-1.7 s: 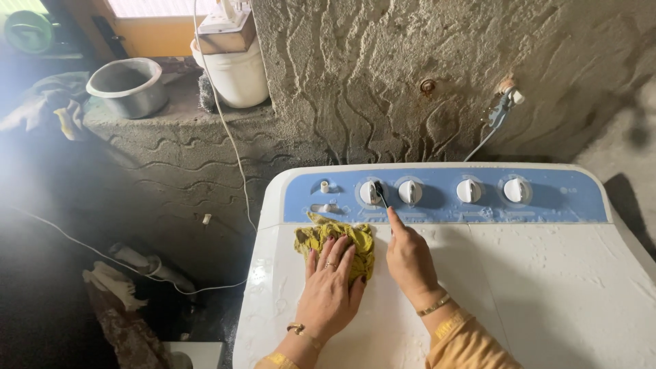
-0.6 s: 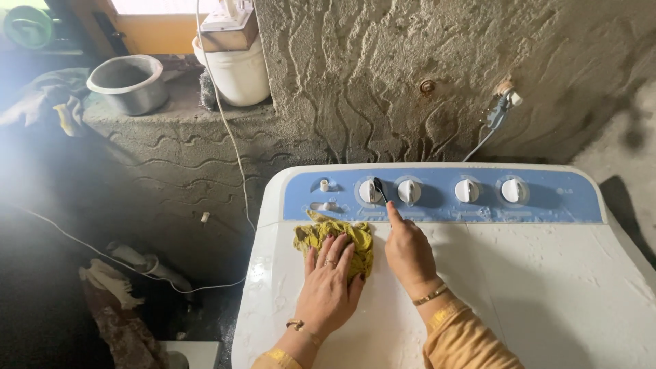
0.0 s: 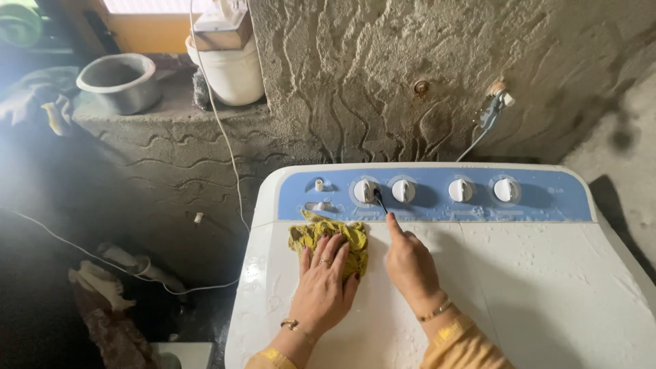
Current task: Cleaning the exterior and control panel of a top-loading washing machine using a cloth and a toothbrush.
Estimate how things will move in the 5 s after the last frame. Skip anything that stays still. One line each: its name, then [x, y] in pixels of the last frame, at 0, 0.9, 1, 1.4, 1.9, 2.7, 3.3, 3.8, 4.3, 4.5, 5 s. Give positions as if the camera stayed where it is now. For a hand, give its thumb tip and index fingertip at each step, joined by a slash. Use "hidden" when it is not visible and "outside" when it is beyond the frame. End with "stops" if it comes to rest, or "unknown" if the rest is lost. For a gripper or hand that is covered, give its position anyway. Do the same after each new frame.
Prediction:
toothbrush with dark head and green handle: [383, 206] [406, 196] [407, 204] [405, 205] [406, 215] [426, 206] [425, 200] [424, 220] [423, 209] [427, 208] [428, 228]
yellow patterned cloth: [328, 242] [331, 241] [332, 239] [330, 240] [328, 243] [333, 263] stops
left hand: [354, 279]/[345, 245] [355, 277]/[346, 244] [355, 277]/[346, 244] [354, 279]/[345, 244] [353, 279]/[344, 244] [381, 280]/[368, 242] [415, 246]/[405, 206] stops
right hand: [396, 244]/[391, 214] [416, 235]/[410, 202] [417, 247]/[412, 213] [416, 248]/[411, 213] [412, 255]/[412, 220] [434, 238]/[429, 212] [439, 234]/[430, 210] [440, 255]/[430, 224] [436, 246]/[429, 215] [440, 250]/[432, 217] [453, 263]/[439, 232]

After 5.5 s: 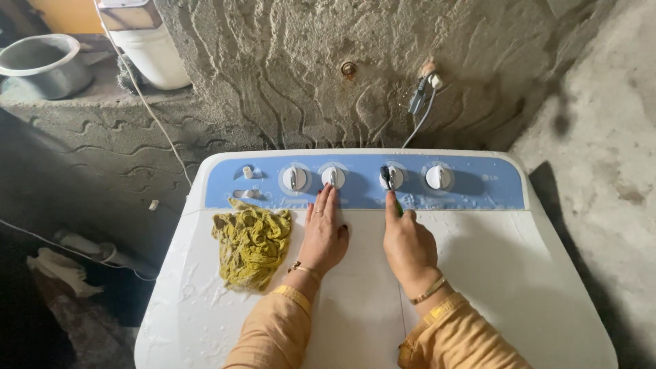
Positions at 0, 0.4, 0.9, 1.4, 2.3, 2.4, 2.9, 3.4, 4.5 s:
toothbrush with dark head and green handle: [390, 187] [387, 185] [388, 200] [401, 183] [405, 189] [402, 205] [402, 199] [400, 186] [397, 178]
left hand: [340, 230]/[330, 189] [345, 230]/[334, 189] [373, 230]/[368, 193] [386, 227]/[382, 189] stops
right hand: [397, 227]/[394, 194] [397, 224]/[393, 190] [398, 238]/[395, 205] [408, 215]/[405, 190] [413, 228]/[411, 197] [412, 245]/[409, 211] [409, 241]/[408, 208] [412, 224]/[405, 193] [410, 220]/[404, 188]

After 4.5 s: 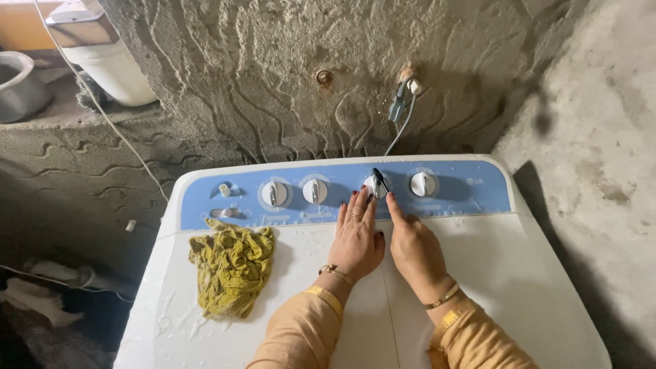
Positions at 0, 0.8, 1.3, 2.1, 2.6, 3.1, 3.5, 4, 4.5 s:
toothbrush with dark head and green handle: [385, 188] [390, 205] [394, 206] [423, 195] [424, 199] [429, 214] [434, 191] [438, 191] [442, 188]
left hand: [376, 238]/[372, 198] [378, 238]/[372, 199] [378, 238]/[372, 198] [412, 242]/[404, 199] [419, 234]/[413, 195] stops
right hand: [401, 230]/[393, 198] [407, 251]/[397, 215] [409, 252]/[400, 215] [433, 236]/[428, 204] [433, 240]/[429, 207] [446, 257]/[437, 222] [440, 223]/[438, 194] [444, 221]/[442, 195] [448, 220]/[446, 195]

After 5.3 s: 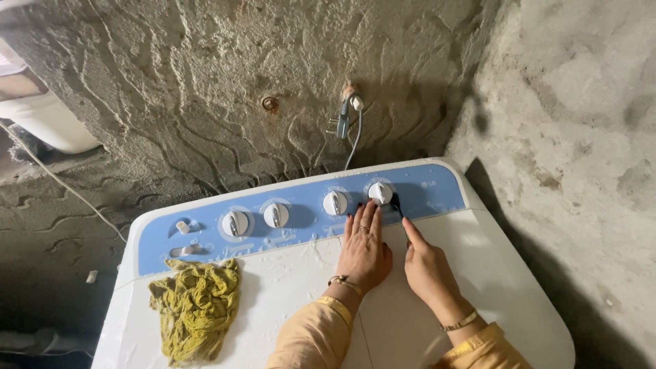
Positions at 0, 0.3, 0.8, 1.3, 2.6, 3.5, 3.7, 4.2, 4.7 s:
toothbrush with dark head and green handle: [401, 213] [390, 192] [392, 195] [393, 197] [389, 215] [389, 217] [382, 202] stops
right hand: [409, 243]/[405, 215] [399, 224]/[396, 198] [404, 225]/[397, 201] [403, 225]/[397, 202] [425, 251]/[398, 222] [409, 254]/[395, 222] [402, 240]/[388, 209] [401, 236]/[389, 203] [400, 233]/[387, 204]

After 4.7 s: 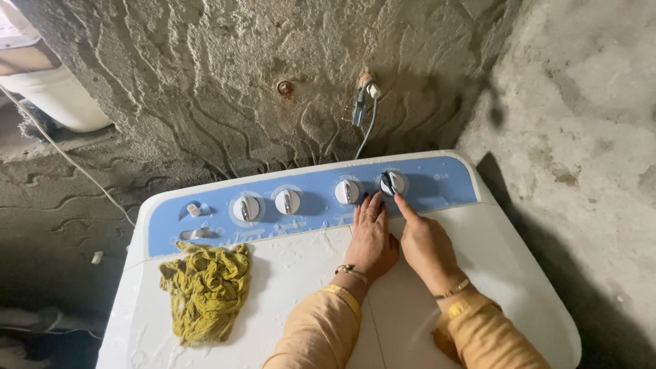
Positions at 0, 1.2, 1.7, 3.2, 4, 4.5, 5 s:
toothbrush with dark head and green handle: [394, 191] [377, 223] [325, 234] [170, 253] [199, 251] [194, 251] [212, 252]
yellow patterned cloth: [206, 291] [206, 291] [196, 290] [157, 333] [158, 334] stops
left hand: [387, 236]/[383, 203] [348, 274]/[332, 240] [238, 305]/[224, 271] [183, 360]/[173, 363] stops
right hand: [410, 224]/[398, 194] [404, 237]/[388, 218] [352, 240]/[333, 230] [201, 251]/[185, 247] [228, 252]/[211, 245] [221, 256]/[209, 248] [240, 262]/[222, 251]

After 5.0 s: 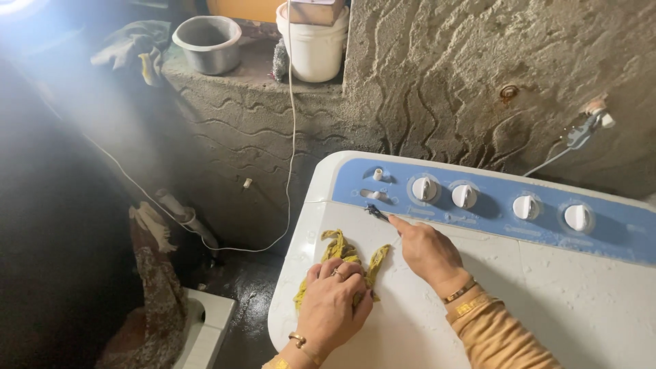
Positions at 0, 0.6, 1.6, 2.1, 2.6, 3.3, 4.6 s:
toothbrush with dark head and green handle: [384, 216] [513, 248] [539, 361] [528, 366] [559, 360] [554, 328] [509, 281]
yellow patterned cloth: [336, 266] [327, 280] stops
left hand: [368, 294]/[362, 291] [376, 305]/[372, 295] outside/[441, 332] outside/[441, 329] outside/[442, 330] outside/[441, 330] [456, 362]/[441, 310]
right hand: [409, 234]/[392, 219] [526, 270]/[521, 253] outside/[546, 367] outside outside/[567, 362] [561, 368]/[548, 327] [506, 305]/[495, 278]

